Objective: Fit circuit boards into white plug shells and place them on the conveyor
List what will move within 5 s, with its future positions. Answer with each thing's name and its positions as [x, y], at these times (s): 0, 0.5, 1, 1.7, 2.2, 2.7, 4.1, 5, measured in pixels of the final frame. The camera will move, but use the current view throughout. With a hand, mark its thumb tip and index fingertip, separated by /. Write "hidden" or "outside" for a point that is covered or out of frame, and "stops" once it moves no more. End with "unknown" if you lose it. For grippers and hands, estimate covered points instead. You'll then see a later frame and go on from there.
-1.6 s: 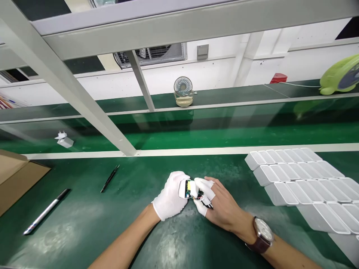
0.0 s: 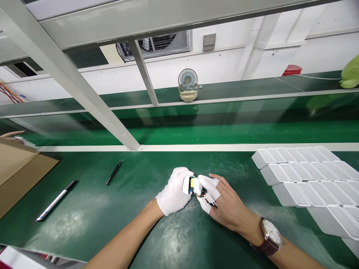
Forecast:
white plug shell: [187, 185] [188, 185] [188, 185] [195, 186] [193, 185] [187, 185] [193, 189] [192, 189]
circuit board with wired plug cap: [195, 186] [195, 186] [195, 185] [191, 184] [185, 179] [190, 175] [187, 186] [187, 189]
left hand: [189, 187]/[192, 175] [190, 186]/[193, 177] [189, 187]/[193, 175] [197, 193]/[195, 177] [191, 188]/[189, 175] [172, 174]/[176, 162] [187, 178]/[187, 179] [188, 180]/[188, 183]
right hand: [206, 197]/[199, 180] [205, 197]/[198, 181] [205, 196]/[199, 180] [208, 189]/[201, 176] [202, 196]/[192, 187] [201, 191]/[192, 187] [200, 199]/[197, 196] [199, 199]/[195, 192]

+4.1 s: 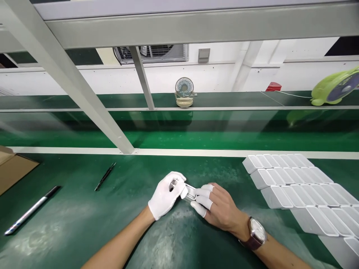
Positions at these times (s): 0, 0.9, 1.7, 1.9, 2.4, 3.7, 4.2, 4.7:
right hand: [197, 203]/[194, 200] [195, 203]/[192, 196] [196, 200]/[192, 192] [196, 199]/[191, 190] [192, 202]/[194, 195] [195, 200]/[192, 190] [196, 199]/[192, 186] [196, 199]/[194, 187]

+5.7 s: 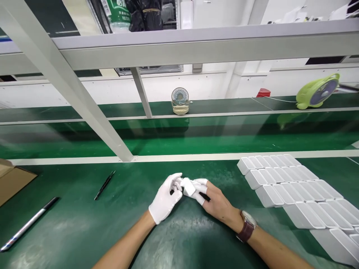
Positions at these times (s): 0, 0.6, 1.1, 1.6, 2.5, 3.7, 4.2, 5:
white plug shell: [194, 189] [192, 192] [188, 190] [188, 190] [154, 142] [138, 139] stops
circuit board with wired plug cap: [188, 186] [186, 193] [193, 176] [181, 190] [152, 139] [131, 135] stops
white plug shell: [265, 197] [265, 197] [265, 197] [265, 197] [265, 197] [265, 197] [265, 197] [189, 165]
left hand: [184, 192]/[182, 175] [192, 202]/[190, 179] [191, 203]/[187, 177] [186, 196]/[185, 186] [156, 147]/[150, 143] [200, 179]/[201, 176] [255, 200]/[262, 188] [196, 169]/[192, 171]
right hand: [196, 194]/[190, 187] [197, 187]/[188, 188] [196, 191]/[191, 183] [203, 186]/[195, 180] [203, 186]/[195, 181] [192, 215]/[188, 211] [188, 212]/[189, 215] [191, 219]/[192, 216]

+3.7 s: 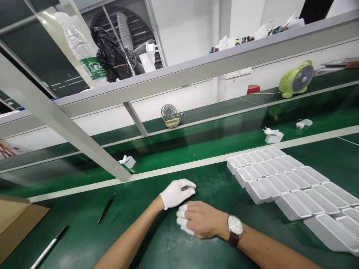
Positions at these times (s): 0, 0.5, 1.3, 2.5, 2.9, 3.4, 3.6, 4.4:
white plug shell: [256, 192] [256, 192] [182, 175] [174, 184] [174, 184] [170, 185] stops
circuit board with wired plug cap: [305, 123] [305, 123] [305, 123] [305, 123] [305, 123] [305, 123] [221, 141] [160, 208]
left hand: [192, 187]/[193, 184] [241, 200]/[247, 187] [186, 178]/[183, 181] [180, 189]/[178, 177] [174, 181]/[173, 172] [164, 176]/[170, 173] [163, 176]/[171, 175] [166, 178]/[172, 178]
right hand: [185, 224]/[182, 220] [184, 222]/[186, 225] [186, 228]/[187, 225] [184, 229]/[181, 223] [182, 214]/[180, 205] [235, 137]/[236, 132] [231, 139]/[233, 135] [203, 192]/[199, 191]

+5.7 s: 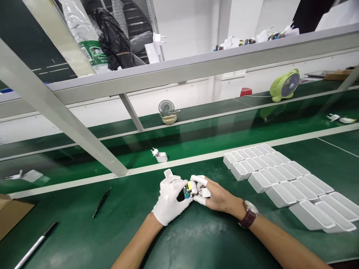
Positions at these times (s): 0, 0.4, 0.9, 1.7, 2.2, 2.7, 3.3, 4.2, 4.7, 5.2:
white plug shell: [169, 176] [169, 176] [169, 176] [173, 180] [179, 193] [180, 194] [182, 197] [183, 197] stops
circuit board with wired plug cap: [191, 190] [191, 186] [186, 190] [185, 183] [181, 190] [180, 191] [179, 193] [178, 193] [180, 192] [181, 193]
left hand: [188, 194]/[188, 183] [185, 193]/[186, 182] [188, 199]/[185, 186] [177, 187]/[172, 172] [185, 197]/[182, 182] [188, 198]/[184, 184] [189, 198]/[188, 189] [191, 201]/[188, 194] [192, 201]/[189, 193] [194, 204]/[191, 194]
right hand: [197, 197]/[191, 176] [199, 184]/[194, 174] [194, 203]/[189, 182] [200, 196]/[192, 182] [197, 200]/[190, 186] [197, 202]/[190, 187] [197, 204]/[189, 188] [196, 204]/[188, 187] [197, 204]/[189, 187] [194, 207]/[188, 186]

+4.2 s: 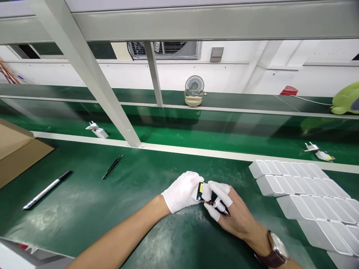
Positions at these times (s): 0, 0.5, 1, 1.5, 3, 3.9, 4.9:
white plug shell: [198, 191] [198, 191] [200, 191] [200, 186] [195, 183] stops
circuit board with wired plug cap: [204, 192] [205, 192] [206, 192] [198, 183] [192, 178] [188, 177] [187, 176]
left hand: [203, 196]/[203, 188] [205, 197]/[203, 188] [207, 201]/[205, 189] [203, 197]/[203, 183] [193, 184]/[196, 168] [190, 182]/[194, 173] [191, 182]/[193, 174]
right hand: [212, 204]/[212, 185] [212, 204]/[212, 185] [208, 206]/[210, 183] [215, 204]/[213, 186] [199, 191]/[192, 185] [199, 190]/[196, 179] [198, 190]/[194, 178]

